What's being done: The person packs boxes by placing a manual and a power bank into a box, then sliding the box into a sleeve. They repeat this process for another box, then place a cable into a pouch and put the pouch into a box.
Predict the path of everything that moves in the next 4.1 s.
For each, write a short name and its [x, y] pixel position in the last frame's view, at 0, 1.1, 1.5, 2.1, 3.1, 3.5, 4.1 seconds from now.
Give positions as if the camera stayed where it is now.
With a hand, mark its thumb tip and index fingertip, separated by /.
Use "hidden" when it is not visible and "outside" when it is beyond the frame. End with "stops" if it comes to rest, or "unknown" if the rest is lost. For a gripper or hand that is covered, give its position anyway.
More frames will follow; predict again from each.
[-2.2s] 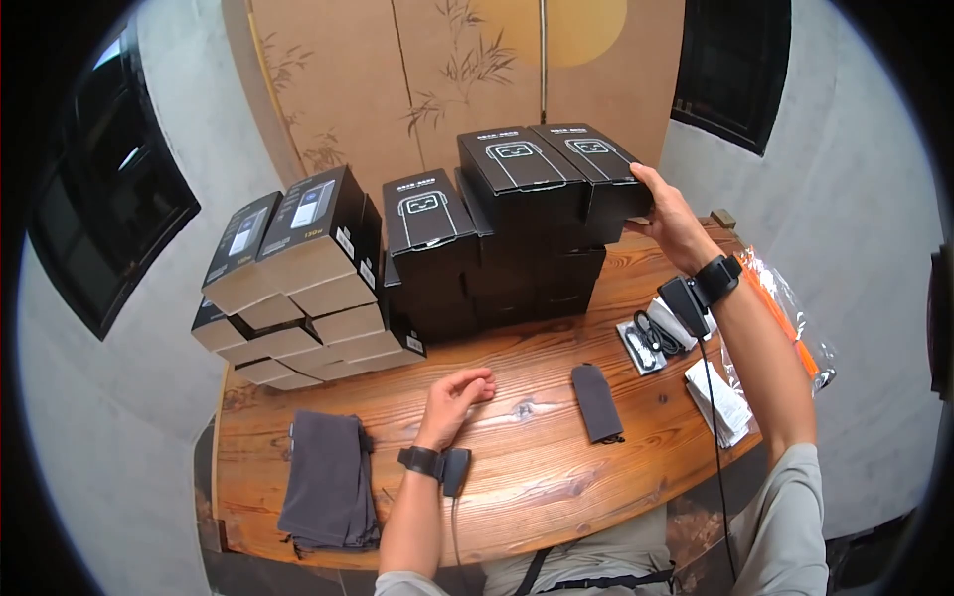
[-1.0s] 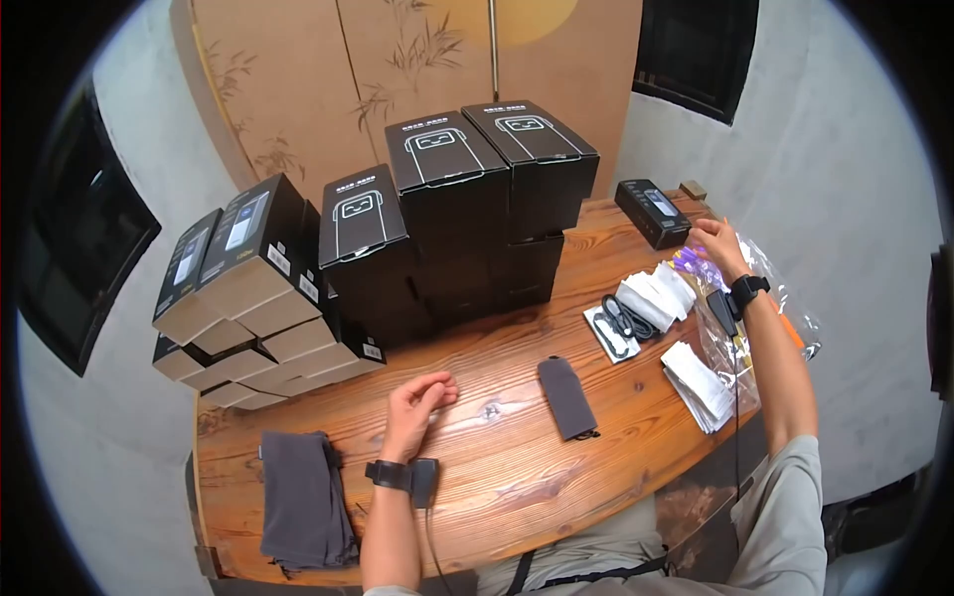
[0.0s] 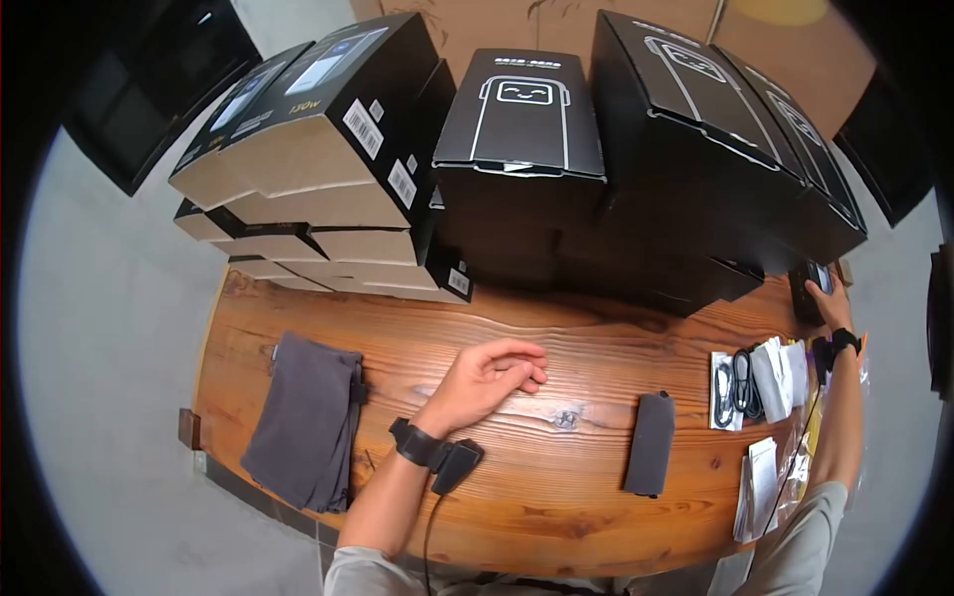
black printed 130W box sleeve: [811, 289] [784, 484] [566, 496] [543, 486] stops
left hand: [531, 367]/[544, 352] [532, 378]/[544, 362] [509, 379]/[524, 358] [496, 375]/[526, 374] [507, 377]/[531, 375] stops
right hand: [812, 282]/[830, 270] [775, 555]/[836, 474] [576, 560]/[631, 507] [628, 441]/[646, 384] [644, 420]/[692, 358] [652, 421]/[714, 361] [660, 424]/[731, 369]

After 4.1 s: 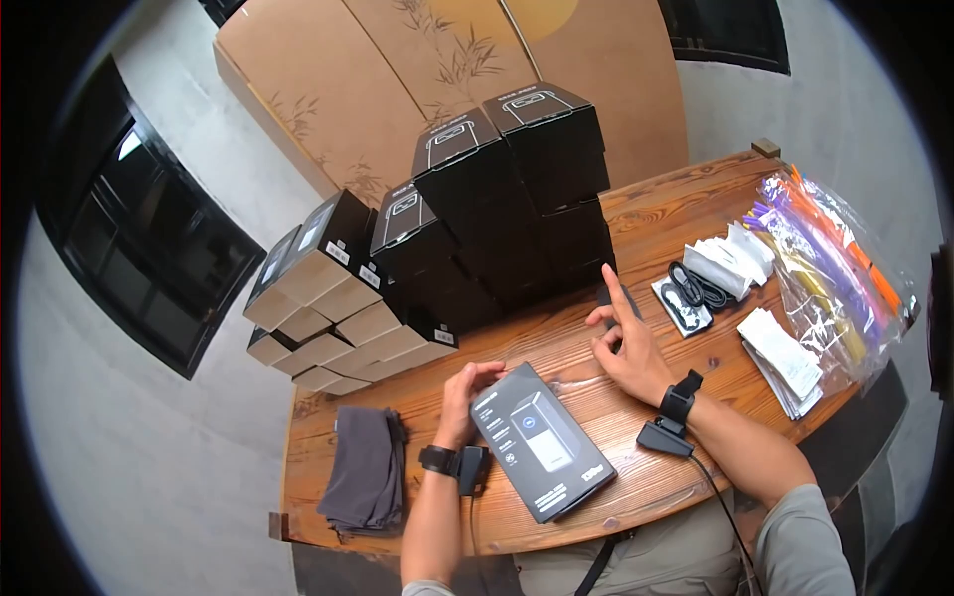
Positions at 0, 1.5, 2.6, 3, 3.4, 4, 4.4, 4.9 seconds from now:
black printed 130W box sleeve: [541, 441] [539, 441] [517, 394] [521, 396] [516, 392] [514, 378] stops
left hand: [471, 364]/[500, 366] [485, 378]/[508, 374] [469, 381]/[465, 346] [476, 398]/[473, 346] [473, 384]/[460, 343] [446, 359]/[439, 384] [437, 358]/[442, 384] [426, 357]/[445, 382]
right hand: [600, 342]/[612, 266] [607, 489]/[532, 384] [570, 400]/[554, 352] [570, 404]/[557, 365] [567, 397]/[559, 363] [573, 368]/[573, 352] stops

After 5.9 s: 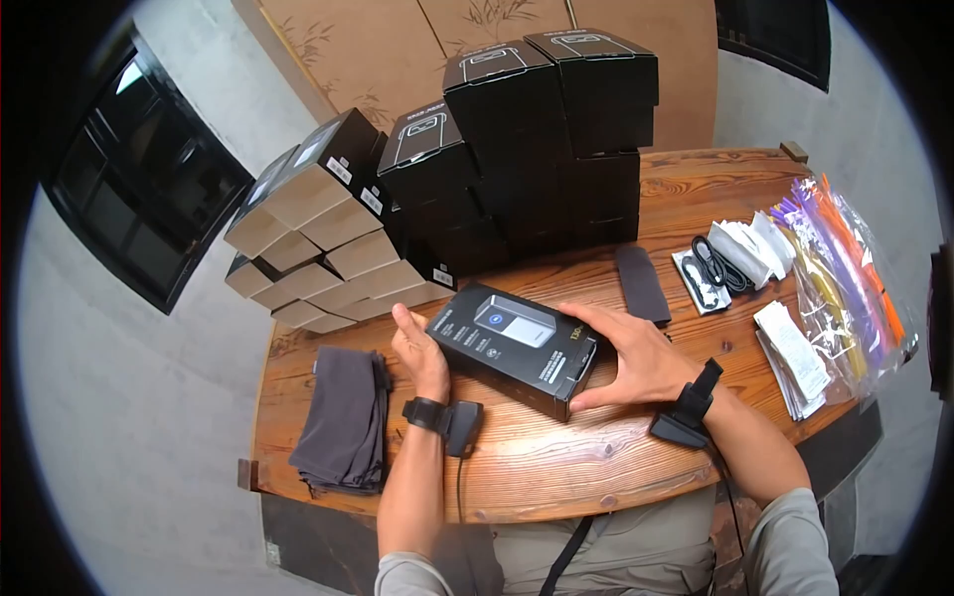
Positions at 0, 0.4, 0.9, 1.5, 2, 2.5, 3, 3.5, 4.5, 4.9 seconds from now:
black printed 130W box sleeve: [511, 346] [502, 328] [504, 331] [479, 329] [463, 317] [474, 311] [464, 308] [455, 333] [505, 344] [539, 324]
black inner box with smiley drawing: hidden [578, 337] [579, 340] [565, 334] [589, 293] [612, 276] [643, 251] [575, 315] [592, 393] [592, 393]
left hand: [395, 306]/[421, 339] [394, 307]/[417, 338] [397, 305]/[426, 335] [373, 311]/[404, 336] [363, 320]/[396, 336] [371, 319]/[405, 336] [370, 323]/[398, 325] [379, 318]/[400, 341] [385, 307]/[410, 339] [407, 307]/[435, 320]
right hand: [577, 407]/[569, 306] [582, 371]/[585, 293] [572, 381]/[579, 296] [582, 372]/[586, 285] [653, 311]/[638, 231] [692, 280]/[668, 206] [725, 248]/[704, 187] [617, 368]/[612, 278] [596, 348]/[583, 290] [622, 293]/[603, 298]

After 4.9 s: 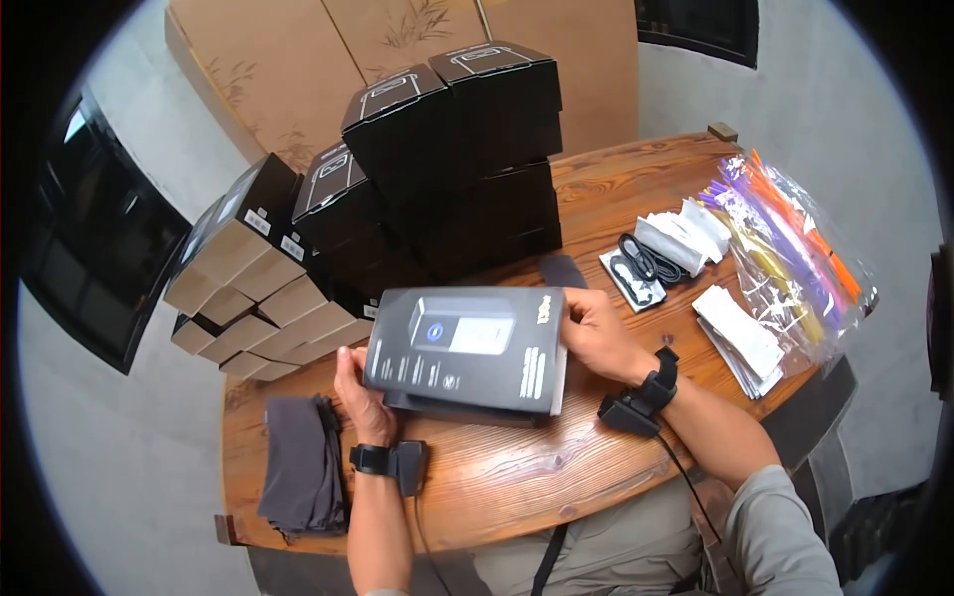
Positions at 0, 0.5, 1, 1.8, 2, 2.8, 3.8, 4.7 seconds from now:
black printed 130W box sleeve: [465, 350] [480, 300] [463, 323] [454, 336] [450, 343] [445, 352] [448, 350] [440, 356]
black inner box with smiley drawing: [477, 416] [458, 397] [531, 438] stops
left hand: [338, 349]/[367, 358] [418, 364]/[403, 320] [407, 365]/[399, 325] [397, 356]/[406, 333] [388, 356]/[404, 332] [359, 351]/[394, 330] [375, 351]/[397, 327] [374, 351]/[398, 330]
right hand: [542, 308]/[526, 314] [556, 285]/[541, 290] [538, 310]/[518, 302] [527, 327]/[510, 326] [527, 348]/[500, 322] [521, 378]/[495, 321] [520, 389]/[509, 277] [520, 407]/[484, 318]

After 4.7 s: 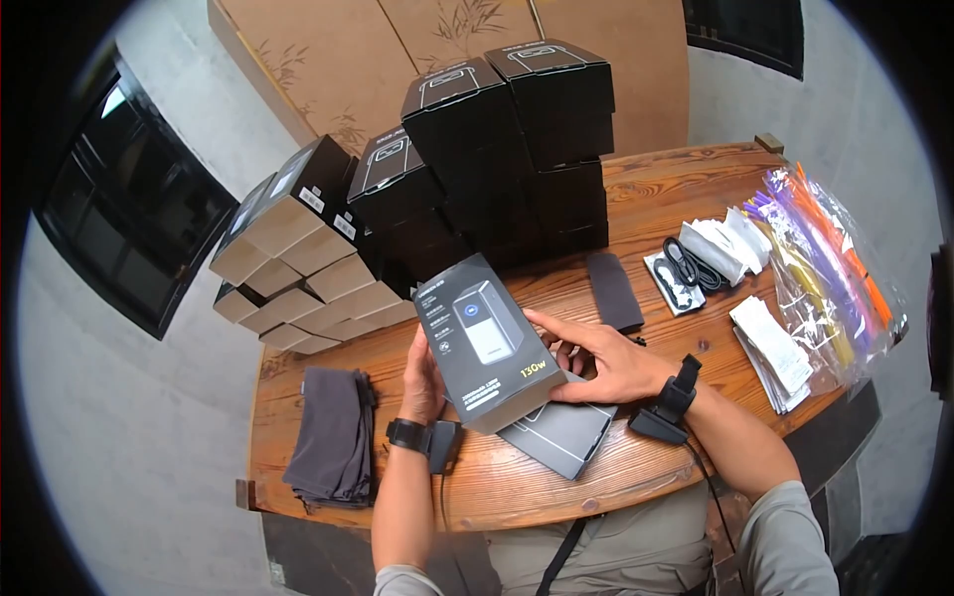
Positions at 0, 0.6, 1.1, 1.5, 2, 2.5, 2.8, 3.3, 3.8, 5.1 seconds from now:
black printed 130W box sleeve: [486, 340] [481, 339] [479, 342] [454, 370] [187, 222] [249, 190] stops
black inner box with smiley drawing: [556, 428] [556, 428] [556, 428] [556, 428] [556, 428] [556, 428] [556, 428] [556, 428] [565, 410] [504, 391]
left hand: [420, 331]/[444, 313] [410, 333]/[424, 300] [491, 419]/[406, 338] [375, 431]/[375, 380] [144, 295]/[158, 282] [203, 234]/[198, 228] [220, 230]/[200, 234] [352, 305]/[351, 293] [485, 401]/[480, 348] [490, 348]/[496, 332]
right hand: [558, 396]/[531, 307] [551, 391]/[533, 321] [556, 395]/[534, 322] [557, 400]/[530, 335] [555, 403]/[530, 357] [556, 400]/[529, 358] [556, 400]/[530, 357] [553, 392]/[557, 303] [553, 387]/[569, 281] [547, 368]/[575, 258]

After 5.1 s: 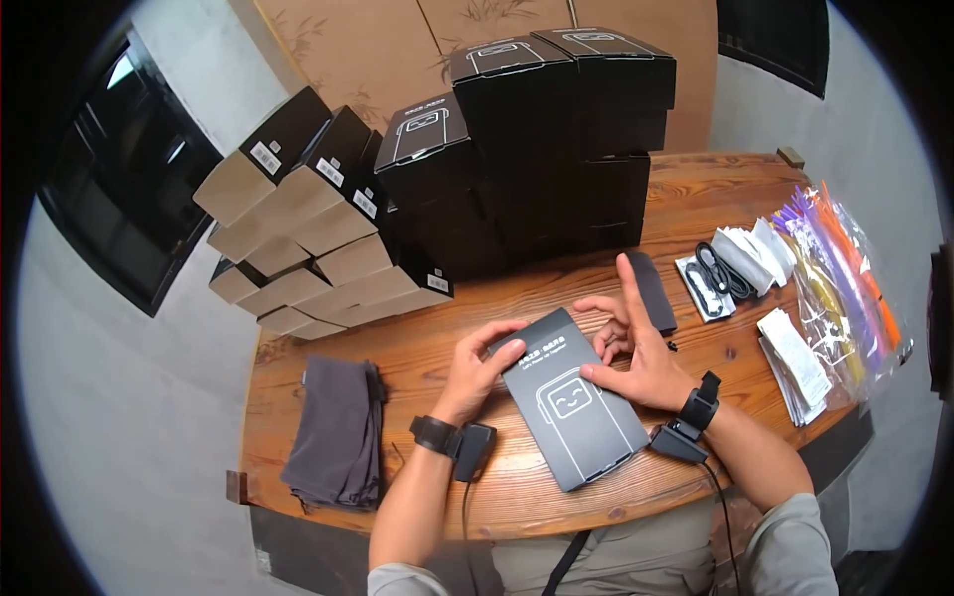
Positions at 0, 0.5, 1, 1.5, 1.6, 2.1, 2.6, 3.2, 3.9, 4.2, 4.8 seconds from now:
black inner box with smiley drawing: [572, 399] [572, 400] [553, 394] [528, 355] [526, 350] [543, 347] [542, 353] [540, 356] [535, 353] [534, 334] [531, 325]
left hand: [522, 345]/[527, 327] [526, 350]/[527, 324] [496, 325]/[500, 322] [450, 310]/[460, 307] [448, 310]/[455, 306] [460, 312]/[460, 314] [456, 312]/[457, 321] [446, 308]/[451, 332] [430, 313]/[436, 344] [435, 313]/[443, 327] [462, 316]/[456, 301]
right hand: [587, 370]/[623, 255] [588, 369]/[598, 275] [616, 461]/[568, 320] [591, 390]/[575, 313] [591, 375]/[578, 311] [589, 365]/[580, 331] [582, 417]/[571, 319] [587, 410]/[570, 318] [588, 394]/[573, 320] [592, 348]/[597, 305] [588, 354]/[596, 304]

